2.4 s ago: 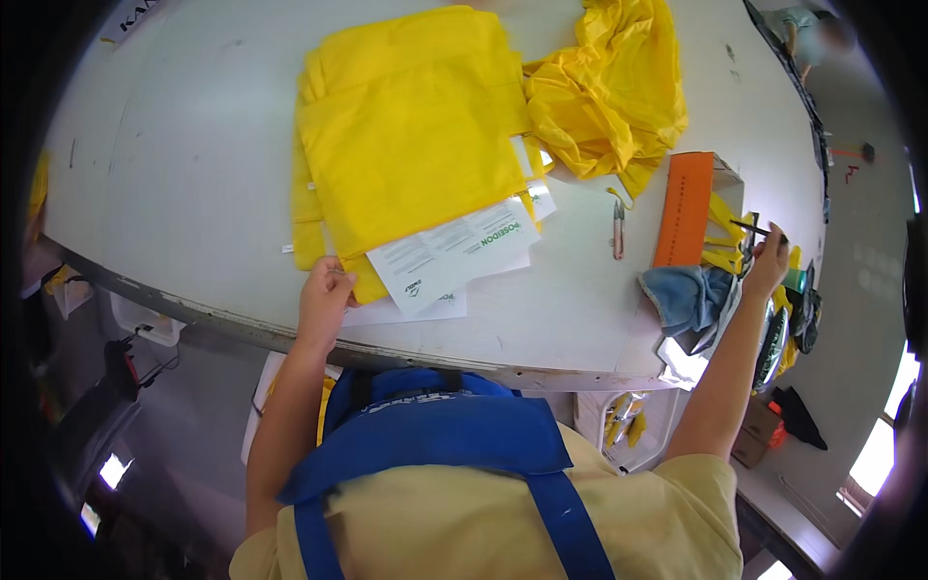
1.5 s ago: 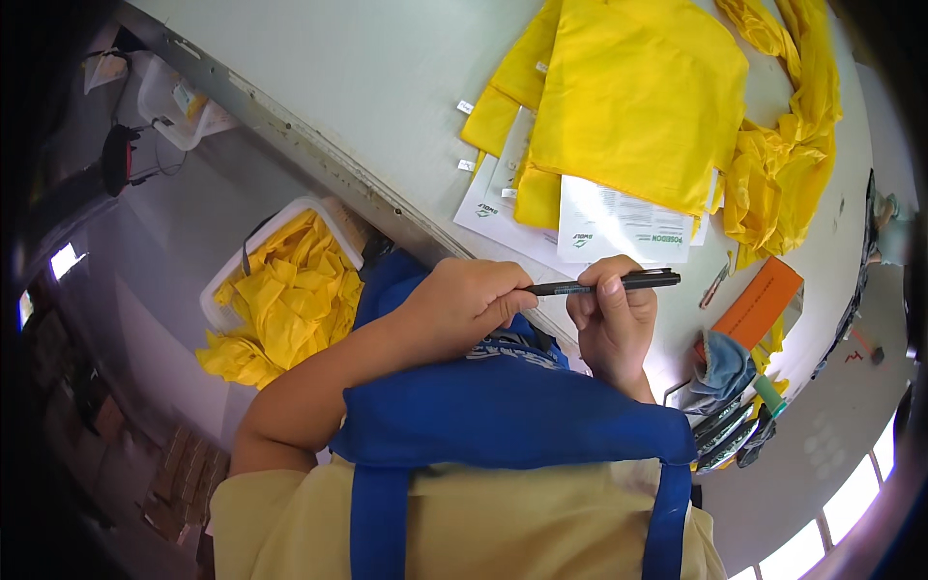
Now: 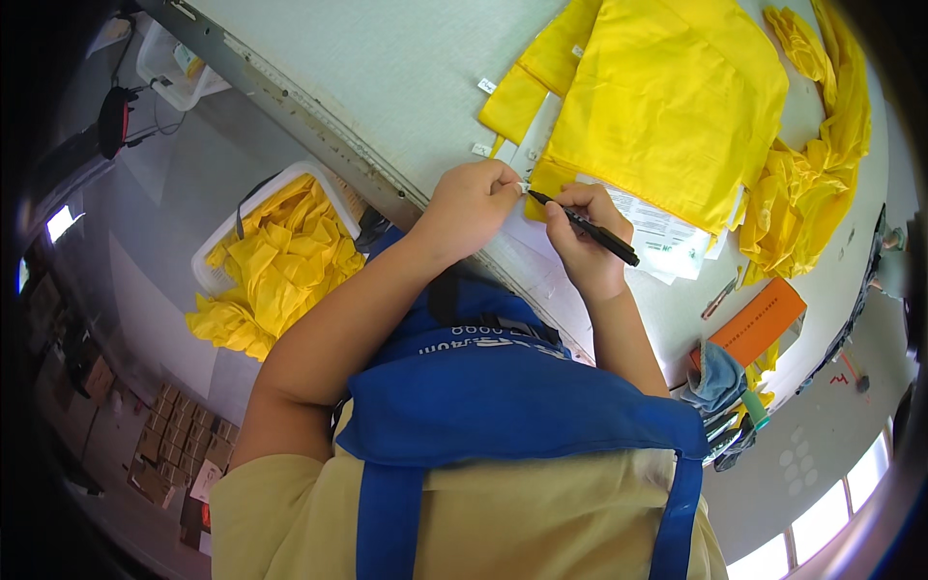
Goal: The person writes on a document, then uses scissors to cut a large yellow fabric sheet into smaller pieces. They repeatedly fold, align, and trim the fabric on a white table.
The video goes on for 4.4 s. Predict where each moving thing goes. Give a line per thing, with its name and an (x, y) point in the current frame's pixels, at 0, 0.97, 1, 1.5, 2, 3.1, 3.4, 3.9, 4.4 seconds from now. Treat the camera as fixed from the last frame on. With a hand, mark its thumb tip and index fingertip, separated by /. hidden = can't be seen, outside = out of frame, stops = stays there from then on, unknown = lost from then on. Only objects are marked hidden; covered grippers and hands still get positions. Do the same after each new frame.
black marker pen: (586, 228) (584, 226) (584, 226) (635, 275) (643, 295) hidden hidden hidden hidden
stack of yellow fabric pouches with paper inserts: (652, 128) (654, 127) (654, 127) (660, 119) (660, 119) (660, 119) (664, 119) (627, 84) (638, 96)
yellow hooded rain jacket: (809, 174) (809, 174) (809, 174) (809, 174) (809, 174) (809, 174) (809, 174) (815, 199) (823, 198)
left hand: (516, 190)/(512, 189) (512, 187)/(511, 189) (512, 187)/(511, 189) (517, 221)/(527, 193) (550, 267)/(567, 235) (474, 119)/(473, 63) (538, 79)/(513, 48) (527, 64)/(521, 41) (545, 61)/(533, 50)
right hand: (546, 209)/(563, 203) (543, 207)/(559, 203) (544, 206)/(560, 202) (578, 252)/(606, 243) (589, 278)/(613, 275) (799, 322)/(799, 316) (716, 233)/(726, 224) (738, 218)/(781, 222) (670, 173)/(700, 169)

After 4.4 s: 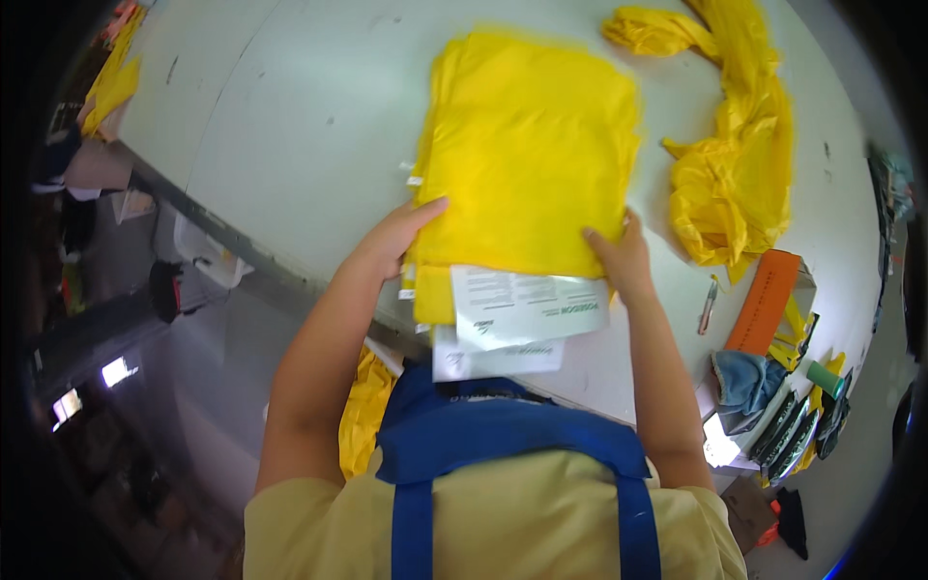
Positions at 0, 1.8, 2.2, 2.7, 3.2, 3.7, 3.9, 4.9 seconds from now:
stack of yellow fabric pouches with paper inserts: (522, 196) (694, 213) (722, 198) stops
yellow hooded rain jacket: (732, 152) hidden (555, 84) (625, 44) outside outside outside (440, 127)
left hand: (444, 211)/(445, 200) (633, 172)/(627, 139) (398, 154)/(389, 117) (518, 372)/(573, 299) (189, 118)/outside (406, 76)/(364, 20) (396, 66)/(385, 31) (393, 244)/(429, 225)

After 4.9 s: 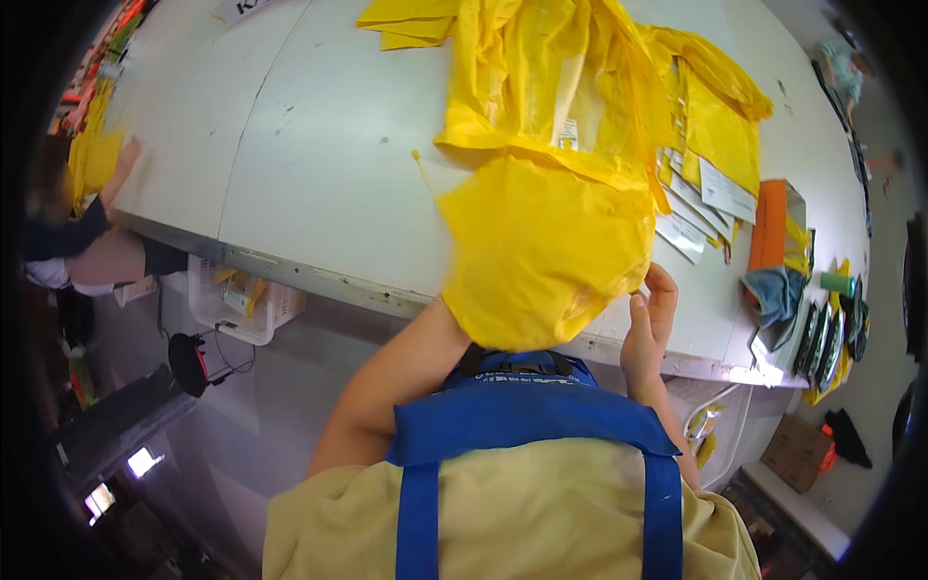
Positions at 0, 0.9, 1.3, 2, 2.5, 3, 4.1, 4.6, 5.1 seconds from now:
yellow hooded rain jacket: (551, 116) (600, 123) (607, 125) (567, 121) (561, 125) (565, 154) (549, 154) (552, 163) (548, 180)
left hand: (501, 224)/(519, 208) (625, 295)/(643, 232) (594, 287)/(594, 212) (572, 319)/(561, 263) (501, 298)/(511, 275) (466, 290)/(463, 283) (488, 276)/(485, 278) (497, 275)/(498, 272) (510, 268)/(517, 245)
right hand: (638, 286)/(654, 257) (641, 277)/(635, 244) (591, 322)/(647, 288) (627, 282)/(630, 272) (669, 288)/(666, 279) (611, 322)/(621, 305) (636, 297)/(637, 266) (661, 281)/(659, 268) (542, 344)/(543, 316)

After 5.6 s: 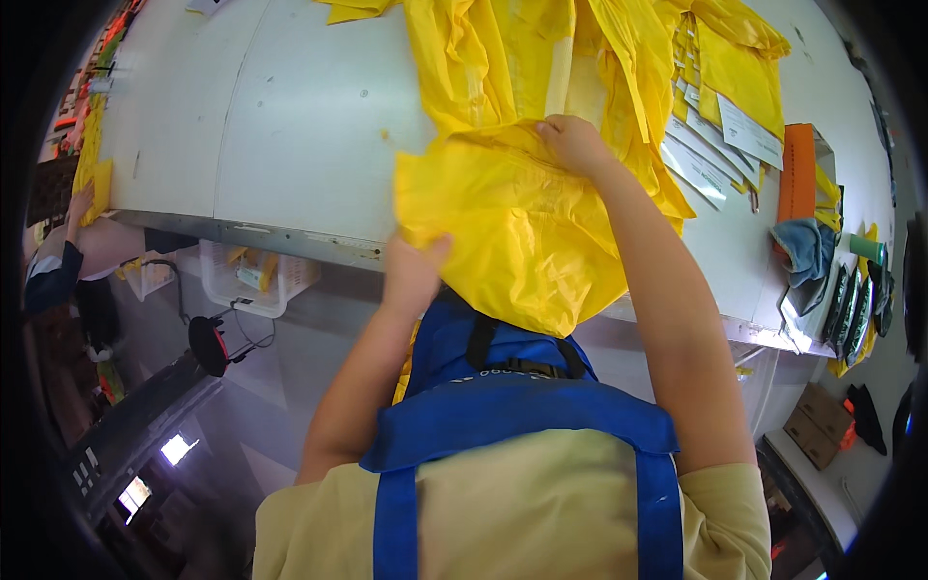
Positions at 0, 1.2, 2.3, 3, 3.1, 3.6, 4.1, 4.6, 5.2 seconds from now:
yellow hooded rain jacket: (536, 116) (547, 97) (532, 78) (529, 81) (530, 81) (527, 65) (534, 54) (533, 39) (522, 63)
left hand: (456, 238)/(449, 208) (547, 163)/(547, 129) (538, 262)/(540, 247) (537, 218)/(531, 205) (539, 208)/(534, 193) (548, 192)/(545, 181) (552, 167)/(552, 156) (526, 158)/(545, 139) (548, 195)/(559, 181)
right hand: (536, 132)/(541, 136) (543, 235)/(553, 193) (563, 249)/(576, 216) (560, 229)/(567, 216) (563, 216)/(568, 206) (572, 193)/(583, 174) (599, 195)/(594, 169) (613, 190)/(613, 167) (598, 206)/(596, 195)

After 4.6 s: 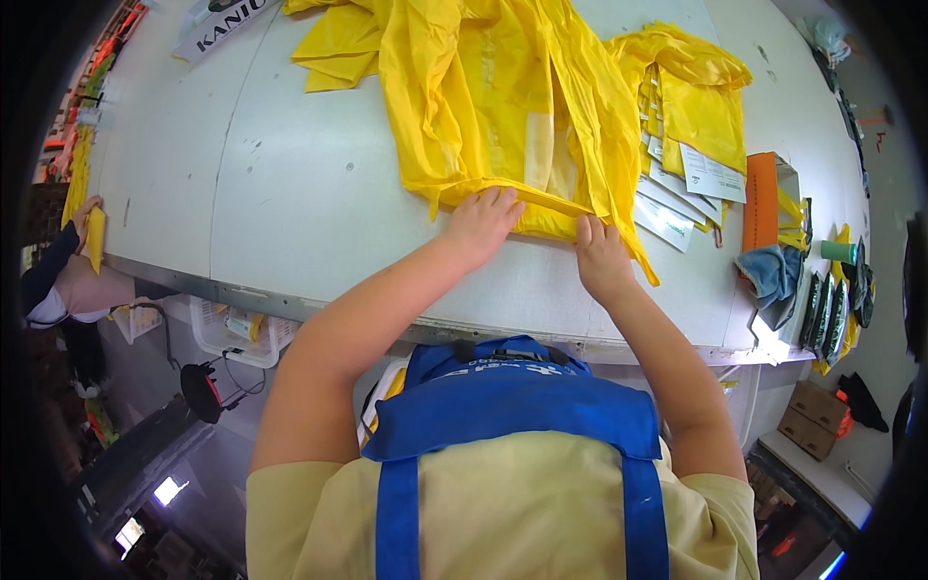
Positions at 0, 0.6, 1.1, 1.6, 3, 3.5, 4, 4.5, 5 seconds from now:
yellow hooded rain jacket: (508, 109) (498, 135) (500, 151) (498, 154) (492, 152) (481, 147) (482, 147) (481, 152) (498, 155)
left hand: (503, 226)/(520, 206) (524, 261)/(533, 246) (560, 280)/(567, 268) (575, 283)/(568, 280) (500, 272)/(499, 264) (503, 263)/(503, 257) (507, 263)/(506, 254) (470, 221)/(462, 219) (447, 241)/(442, 231)
right hand: (583, 247)/(583, 227) (569, 265)/(567, 255) (594, 284)/(591, 269) (584, 284)/(588, 275) (539, 275)/(547, 267) (524, 284)/(539, 270) (525, 275)/(537, 248) (526, 296)/(529, 261) (575, 282)/(579, 252)

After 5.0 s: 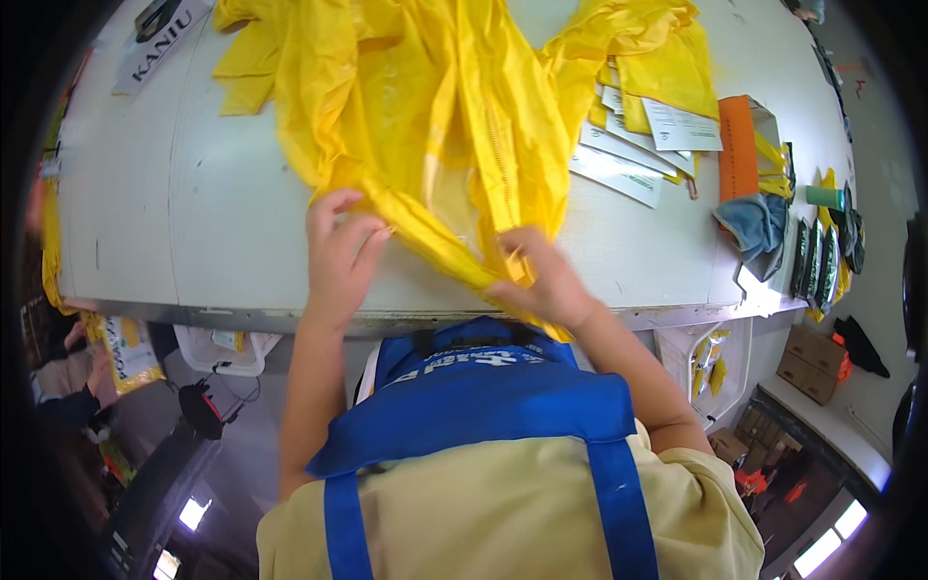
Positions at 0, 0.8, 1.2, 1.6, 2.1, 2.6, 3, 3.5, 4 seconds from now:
yellow hooded rain jacket: (423, 130) (382, 165) (355, 165) (347, 169) (350, 164) (363, 160) (372, 173) stops
thread snips: (692, 188) (692, 188) (417, 191) (397, 228) (404, 200) (426, 193) (438, 224) (427, 228) (428, 223)
left hand: (379, 233)/(371, 223) (314, 309)/(316, 302) (357, 334)/(355, 341) (367, 340)/(359, 350) (391, 340)/(387, 338) (386, 271)/(363, 218) (383, 271)/(354, 217) (384, 272)/(356, 217) (386, 279)/(353, 214)
right hand: (529, 257)/(530, 224) (663, 215)/(658, 203) (383, 216)/(373, 213) (370, 259)/(370, 239) (373, 253)/(382, 241) (394, 235)/(391, 231) (412, 262)/(410, 225) (403, 261)/(399, 229) (403, 257)/(402, 226)

